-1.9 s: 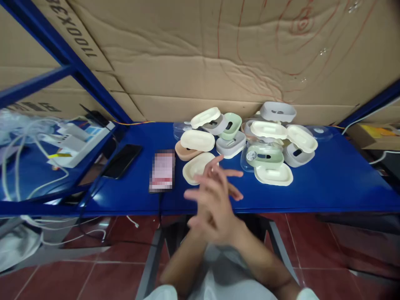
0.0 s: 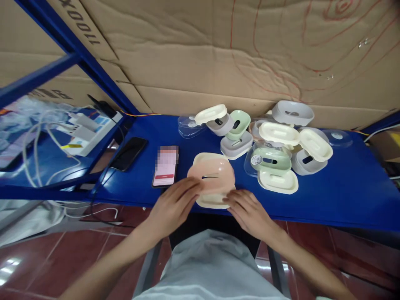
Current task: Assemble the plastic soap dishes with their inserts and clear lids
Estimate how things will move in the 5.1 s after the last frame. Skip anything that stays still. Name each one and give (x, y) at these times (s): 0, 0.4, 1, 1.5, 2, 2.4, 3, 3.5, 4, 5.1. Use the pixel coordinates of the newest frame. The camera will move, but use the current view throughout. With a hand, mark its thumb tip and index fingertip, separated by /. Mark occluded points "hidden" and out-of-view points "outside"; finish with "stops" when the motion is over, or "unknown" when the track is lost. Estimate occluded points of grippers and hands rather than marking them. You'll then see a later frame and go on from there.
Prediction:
cream soap dish base: (211, 158) (211, 158) (211, 158) (211, 158) (211, 158) (211, 158) (211, 158) (210, 177) hidden hidden
pink soap dish insert: (211, 177) (222, 193) (221, 194) (220, 196) (219, 195) (226, 188) (350, 194) (342, 180) stops
clear lid with sticker: (255, 161) (255, 161) (259, 157) (225, 191) (222, 195) (229, 189) (354, 192) (346, 180) stops
green soap dish insert: (271, 160) (271, 160) (271, 160) (271, 160) (271, 160) (271, 160) (271, 160) (269, 168) (221, 178) (216, 177)
clear lid with sticker: hidden hidden hidden (263, 153) (263, 153) (263, 153) (263, 153) (263, 153) (263, 153) (222, 172)
left hand: (194, 195)/(204, 186) (207, 210)/(217, 203) (215, 209)/(215, 202) (215, 210)/(213, 181) (212, 208)/(215, 187) (212, 206)/(211, 182) (203, 188)/(206, 172) (206, 193)/(209, 190) (211, 198)/(216, 184) (216, 196)/(210, 170)
right hand: (233, 210)/(223, 204) (232, 212)/(228, 201) (250, 171)/(255, 158) (242, 211)/(235, 202) (229, 215)/(220, 205) (233, 207)/(226, 191) (330, 200)/(369, 197) (271, 187)/(266, 178) (226, 201)/(212, 193) (232, 189)/(226, 174)

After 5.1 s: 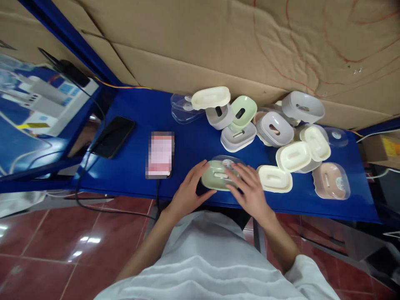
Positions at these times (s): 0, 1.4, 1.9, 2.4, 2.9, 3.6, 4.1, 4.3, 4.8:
green soap dish insert: (219, 175) hidden (364, 189) stops
clear lid with sticker: (225, 169) hidden (367, 189) stops
cream soap dish base: (274, 178) (274, 178) (256, 181) (212, 171) (200, 167) stops
cream soap dish base: (294, 156) (294, 156) (291, 176) (251, 166) (244, 176) (241, 194) hidden hidden hidden
gray soap dish insert: (239, 135) (239, 135) (239, 135) (239, 135) (239, 137) (244, 178) (239, 181) stops
left hand: (214, 189)/(210, 164) (220, 165)/(225, 152) (250, 198)/(249, 189) (201, 185)/(202, 181) (236, 188)/(241, 186) (225, 192)/(235, 187) (224, 192)/(228, 190) (225, 194)/(229, 191) (187, 121)/(185, 96)

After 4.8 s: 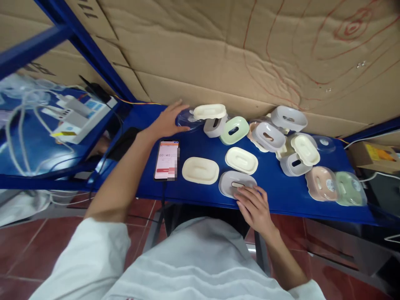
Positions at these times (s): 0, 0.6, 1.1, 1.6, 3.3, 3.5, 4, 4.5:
cream soap dish base: (200, 171) (200, 171) (200, 171) (200, 171) (212, 174) (217, 176) (214, 178) (219, 185)
gray soap dish insert: (238, 184) (236, 183) (240, 183) (236, 185) (333, 159) (331, 158) stops
clear lid with sticker: (188, 118) (186, 126) (241, 180) (237, 183) (334, 157) (333, 156) stops
gray soap dish insert: (295, 164) (295, 164) (295, 164) (295, 164) (295, 164) (295, 164) (288, 163) (239, 182)
left hand: (191, 130)/(190, 111) (186, 129)/(182, 120) (231, 193)/(235, 181) (232, 198)/(232, 186) (221, 197)/(229, 191) (215, 193)/(224, 185) (210, 193)/(211, 189) (214, 197)/(222, 186)
right hand: (240, 202)/(234, 197) (242, 199)/(238, 190) (243, 199)/(252, 179) (244, 200)/(243, 186) (336, 155)/(342, 154) (334, 159)/(335, 152) (272, 174)/(279, 159) (243, 197)/(238, 192)

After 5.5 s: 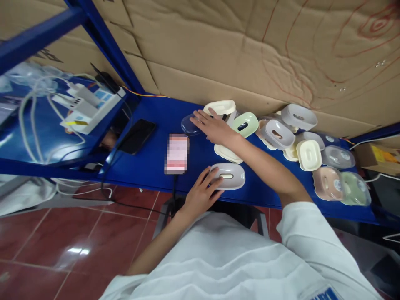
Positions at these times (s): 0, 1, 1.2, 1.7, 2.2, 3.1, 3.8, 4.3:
clear lid with sticker: (193, 124) (224, 150) (226, 171) (228, 177) (231, 175) (169, 113) stops
gray soap dish insert: (227, 176) (225, 175) (226, 175) (226, 180) (229, 177) (170, 117) stops
green soap dish insert: (244, 125) (244, 125) (244, 125) (244, 125) (244, 125) (242, 127) (228, 169) (227, 172)
left hand: (221, 190)/(224, 180) (218, 187)/(208, 162) (220, 187)/(210, 160) (218, 190)/(218, 167) (220, 189)/(228, 171) (208, 150)/(211, 137) (220, 182)/(225, 174) (220, 186)/(223, 176)
right hand: (204, 134)/(190, 119) (230, 167)/(225, 146) (234, 190)/(228, 171) (230, 194)/(222, 181) (235, 198)/(238, 170) (247, 136)/(239, 133) (235, 177)/(225, 170) (233, 132)/(237, 119)

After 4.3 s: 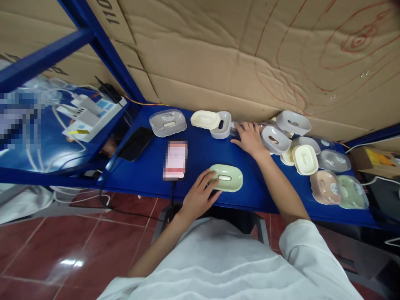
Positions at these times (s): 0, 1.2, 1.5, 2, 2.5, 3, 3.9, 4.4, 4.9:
green soap dish insert: (225, 178) (222, 180) (223, 182) (233, 152) (220, 141) (218, 185) stops
clear lid with sticker: (238, 128) (224, 178) (224, 180) (243, 146) (246, 151) (221, 183) stops
left hand: (219, 191)/(222, 182) (216, 193)/(218, 174) (217, 195)/(218, 176) (229, 161)/(224, 140) (219, 158)/(223, 149) (212, 199)/(210, 177) (215, 200)/(211, 182) stops
right hand: (231, 138)/(234, 125) (233, 194)/(223, 183) (231, 197)/(223, 187) (246, 166)/(250, 150) (250, 169)/(254, 155) (232, 201)/(227, 188) (231, 201)/(221, 192) (230, 201)/(221, 192) (229, 201)/(221, 188)

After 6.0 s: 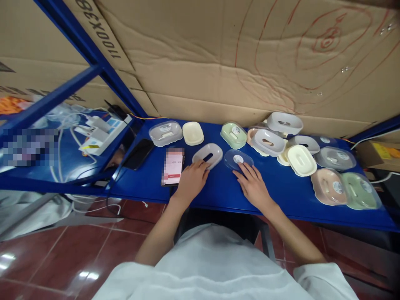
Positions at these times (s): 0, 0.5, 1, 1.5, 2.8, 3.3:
clear lid with sticker: (239, 160) (245, 159) (245, 159) (245, 159) (215, 182) (216, 167)
gray soap dish insert: (208, 157) (229, 182) (247, 177) (218, 186) (217, 186) (217, 170)
cream soap dish base: (193, 133) (193, 134) (218, 174) (215, 196) hidden hidden
left hand: (207, 171)/(210, 167) (209, 151)/(204, 138) (216, 187)/(215, 186) (209, 202)/(215, 188) (213, 200)/(208, 170) (203, 191)/(202, 170)
right hand: (241, 181)/(233, 171) (230, 198)/(227, 189) (249, 190)/(246, 182) (228, 201)/(217, 196) (232, 199)/(221, 187) (222, 185)/(217, 171)

